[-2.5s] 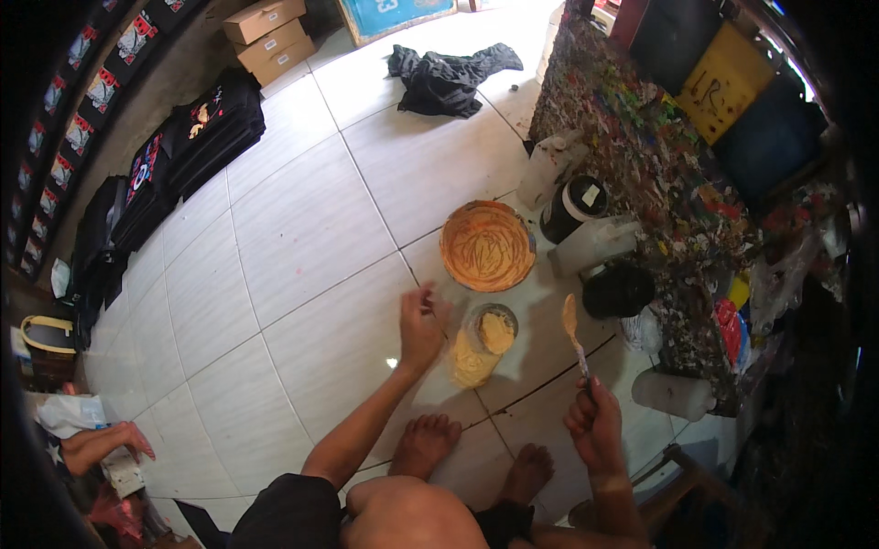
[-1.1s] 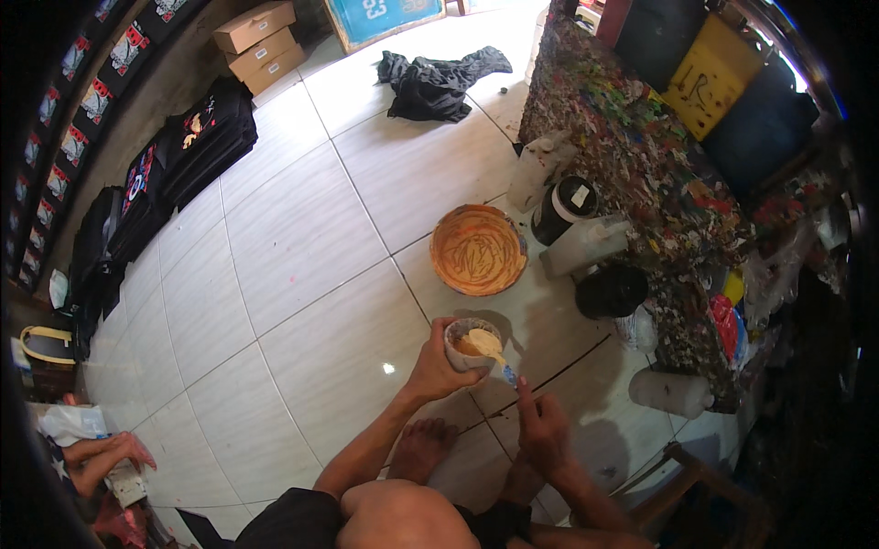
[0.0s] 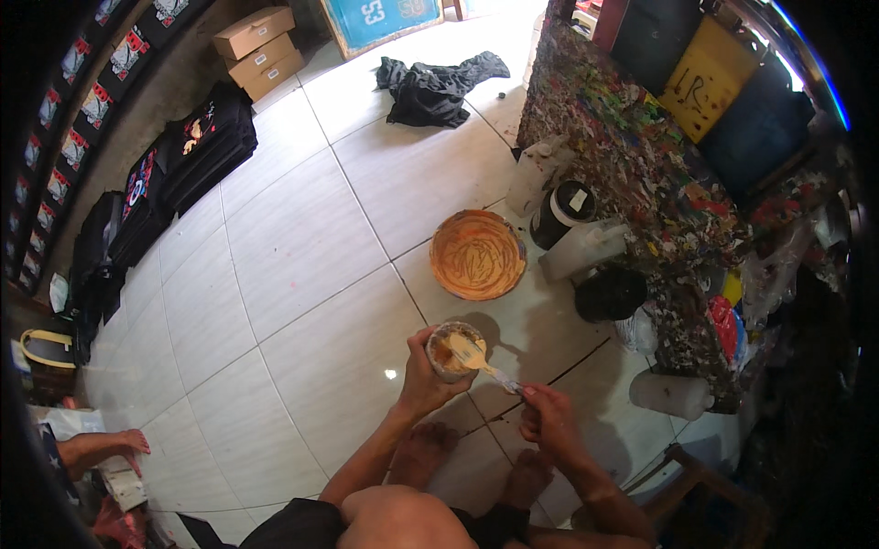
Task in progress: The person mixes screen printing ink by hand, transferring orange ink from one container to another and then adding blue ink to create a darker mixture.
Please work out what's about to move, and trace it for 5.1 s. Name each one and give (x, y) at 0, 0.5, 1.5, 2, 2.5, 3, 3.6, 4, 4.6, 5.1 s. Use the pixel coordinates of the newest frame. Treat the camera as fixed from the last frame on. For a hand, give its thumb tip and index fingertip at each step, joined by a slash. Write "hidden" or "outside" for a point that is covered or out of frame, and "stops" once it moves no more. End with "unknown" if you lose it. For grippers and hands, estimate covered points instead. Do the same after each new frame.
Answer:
small plastic cup of orange ink: (456, 350) (441, 346) (446, 351) (442, 346) (436, 346) (417, 352) (395, 354) (445, 367) (444, 364) (409, 361)
ink spatula: (488, 368) (517, 348) (514, 350) (474, 368) (549, 350) (492, 349) (502, 359) (522, 365) (483, 386) (519, 297)
left hand: (476, 373)/(437, 332) (459, 365)/(420, 327) (464, 374)/(427, 330) (459, 371)/(421, 324) (455, 370)/(417, 326) (435, 371)/(408, 333) (411, 372)/(382, 334) (462, 396)/(427, 340) (465, 393)/(431, 342) (437, 384)/(390, 341)
right hand: (529, 388)/(515, 391) (544, 387)/(546, 362) (562, 391)/(563, 364) (532, 422)/(506, 397) (585, 374)/(574, 363) (580, 361)/(576, 351) (535, 360)/(528, 355) (524, 393)/(508, 407) (497, 407)/(496, 421) (523, 326)/(515, 338)

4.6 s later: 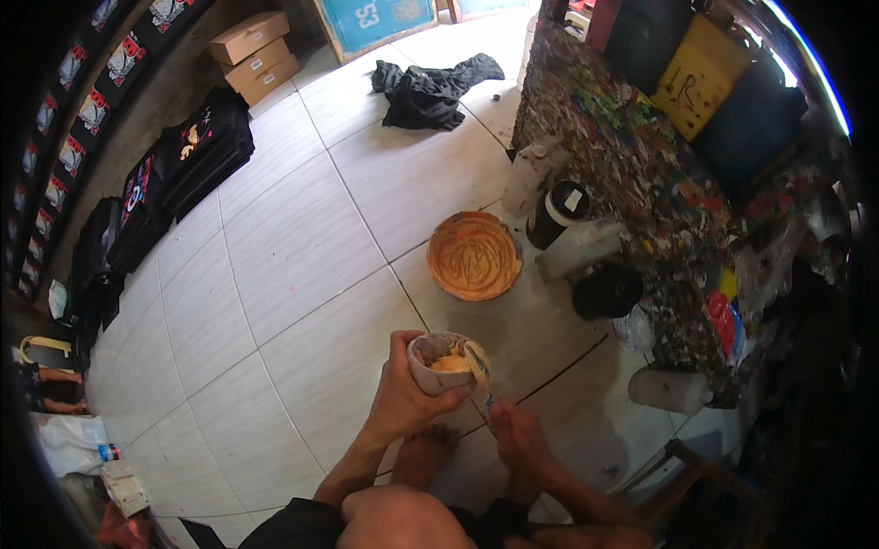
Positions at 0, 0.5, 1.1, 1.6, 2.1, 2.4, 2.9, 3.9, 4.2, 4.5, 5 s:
small plastic cup of orange ink: (445, 364) (410, 361) (526, 418) (596, 430) (643, 294) (639, 283) stops
ink spatula: (483, 384) (518, 296) (503, 291) stops
plastic bag with orange ink: hidden hidden (488, 368) (544, 376) (594, 380) (596, 390) hidden hidden hidden hidden hidden
left hand: (466, 392)/(432, 341) (439, 383)/(391, 341) (525, 448)/(523, 383) (563, 454)/(606, 422) (628, 318)/(655, 266) (609, 317)/(630, 273) (560, 428)/(581, 386) (557, 404)/(564, 390) (517, 400)/(526, 384) (496, 401)/(506, 381) (603, 420)/(597, 417)
right hand: (498, 405)/(497, 419) (523, 325)/(515, 337) (465, 425)/(478, 388) (523, 415)/(549, 378) (587, 366)/(593, 365) (588, 378)/(596, 380) (578, 380)/(572, 370) (532, 422)/(522, 398) (530, 429)/(516, 410) (523, 414)/(507, 397) (558, 391)/(542, 386)

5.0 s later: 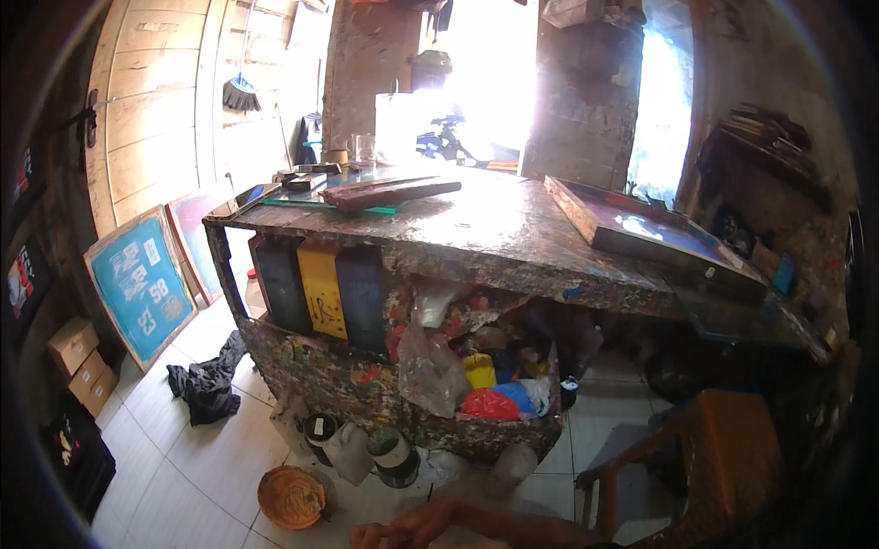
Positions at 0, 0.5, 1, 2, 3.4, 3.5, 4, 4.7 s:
plastic bag with orange ink: hidden (388, 541) outside outside hidden hidden hidden hidden
left hand: (420, 540)/(423, 540) outside outside outside (430, 547)/(440, 533) (411, 548)/(418, 534) outside/(384, 544) (246, 519)/(251, 518)
right hand: (389, 544)/(385, 548) outside outside outside unknown

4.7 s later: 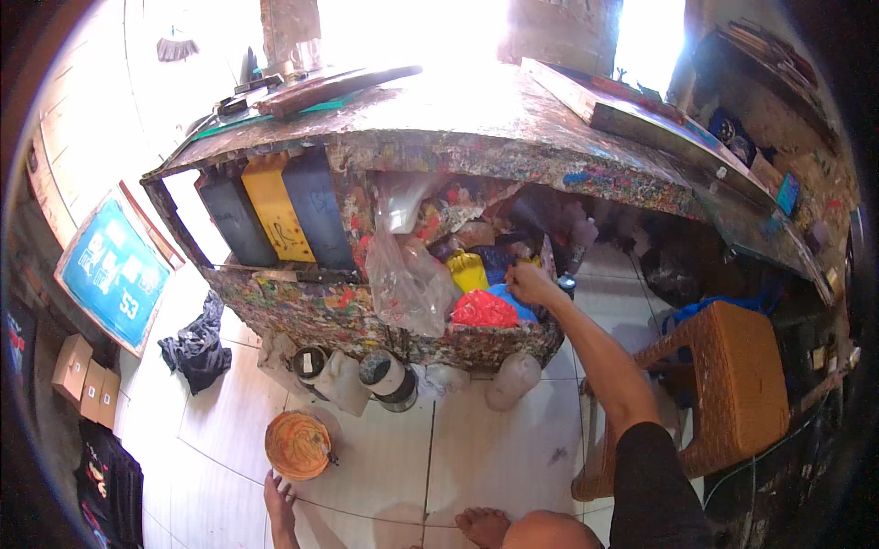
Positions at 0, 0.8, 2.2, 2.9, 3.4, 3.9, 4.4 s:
orange-stained mixing bowl: (298, 445) (401, 464) (391, 474) stops
plastic bag of blue ink: (512, 302) (452, 443) (374, 539) (335, 499) (315, 383) (355, 337) (363, 348)
large clear plastic bag: (409, 281) (409, 281) (409, 281) (409, 281) (410, 283) (390, 266) (389, 258)
left hand: (265, 477)/(270, 473) (363, 490)/(358, 481) outside/(375, 529) (334, 526)/(321, 494) (320, 422)/(304, 384) (373, 371)/(336, 323) (374, 383)/(341, 328)
right hand: (505, 291)/(511, 288) (485, 424)/(493, 418) (424, 526)/(432, 526) (513, 304)/(513, 304) (459, 291)/(447, 282) (393, 320)/(392, 296) (398, 308)/(394, 298)

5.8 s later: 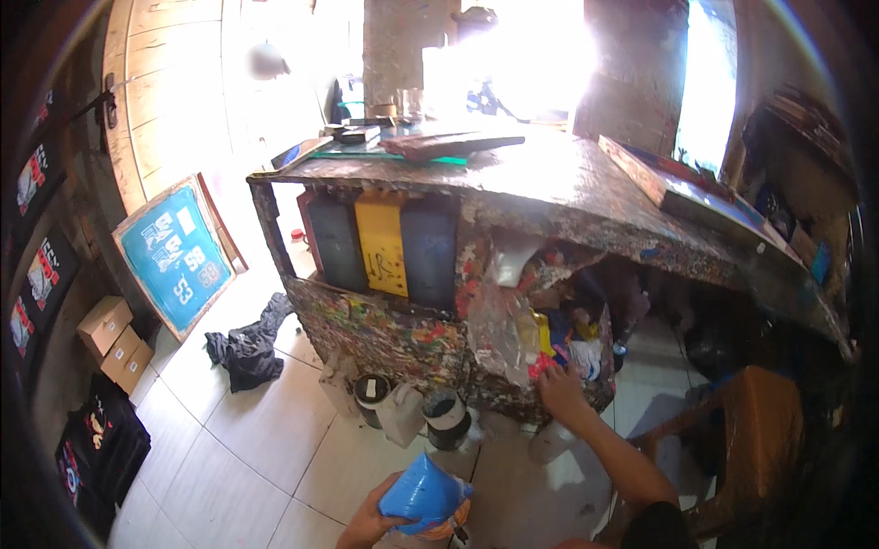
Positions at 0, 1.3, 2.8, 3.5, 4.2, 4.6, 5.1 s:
plastic bag of blue ink: (424, 494) outside (419, 538) outside (381, 543) outside (393, 547)
left hand: (416, 515)/(410, 475) outside/(423, 538) (410, 528)/(410, 528) (353, 546)/(355, 538) (398, 509)/(391, 515) (420, 518)/(402, 527) (424, 519)/(410, 523)
right hand: (540, 383)/(543, 377) outside/(438, 542) (417, 509)/(424, 509) (607, 335)/(613, 330) (388, 546)/(369, 540) (392, 536)/(375, 543) (396, 530)/(385, 537)

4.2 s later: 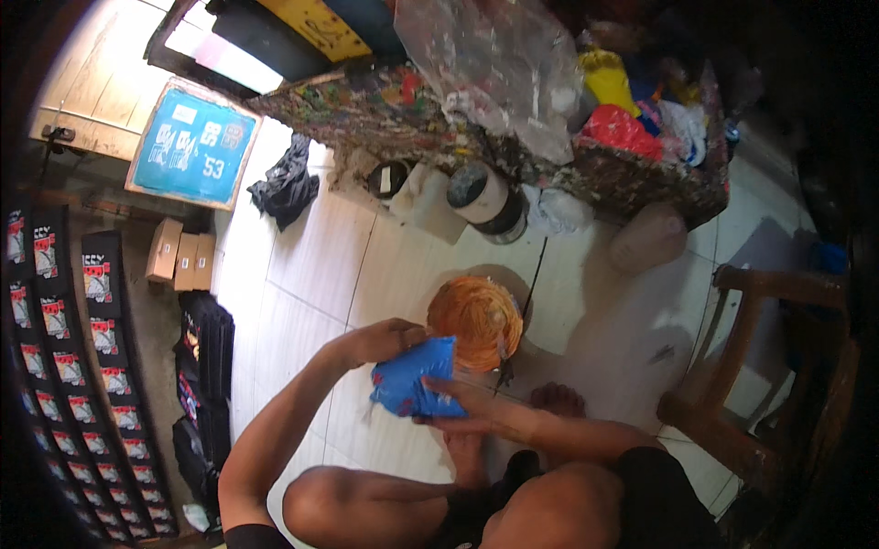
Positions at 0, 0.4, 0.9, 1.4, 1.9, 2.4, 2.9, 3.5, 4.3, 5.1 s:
plastic bag of blue ink: (418, 380) (427, 391) (432, 383) (430, 380) (435, 376) (445, 373) (450, 373) (477, 354) (459, 373) (449, 372)
left hand: (432, 338)/(433, 340) (460, 348)/(449, 352) (467, 348)/(460, 346) (449, 342)/(445, 353) (469, 334)/(459, 352) (458, 342)/(460, 350) (471, 331)/(471, 326) (493, 334)/(489, 325) (468, 342)/(465, 319) (473, 357)/(453, 357)
right hand: (423, 386)/(412, 372) (427, 373)/(413, 378) (434, 362)/(425, 370) (433, 357)/(420, 373) (428, 359)/(415, 367) (440, 358)/(433, 370) (444, 351)/(425, 359) (471, 338)/(454, 358) (444, 363)/(439, 365) (437, 372)/(444, 378)

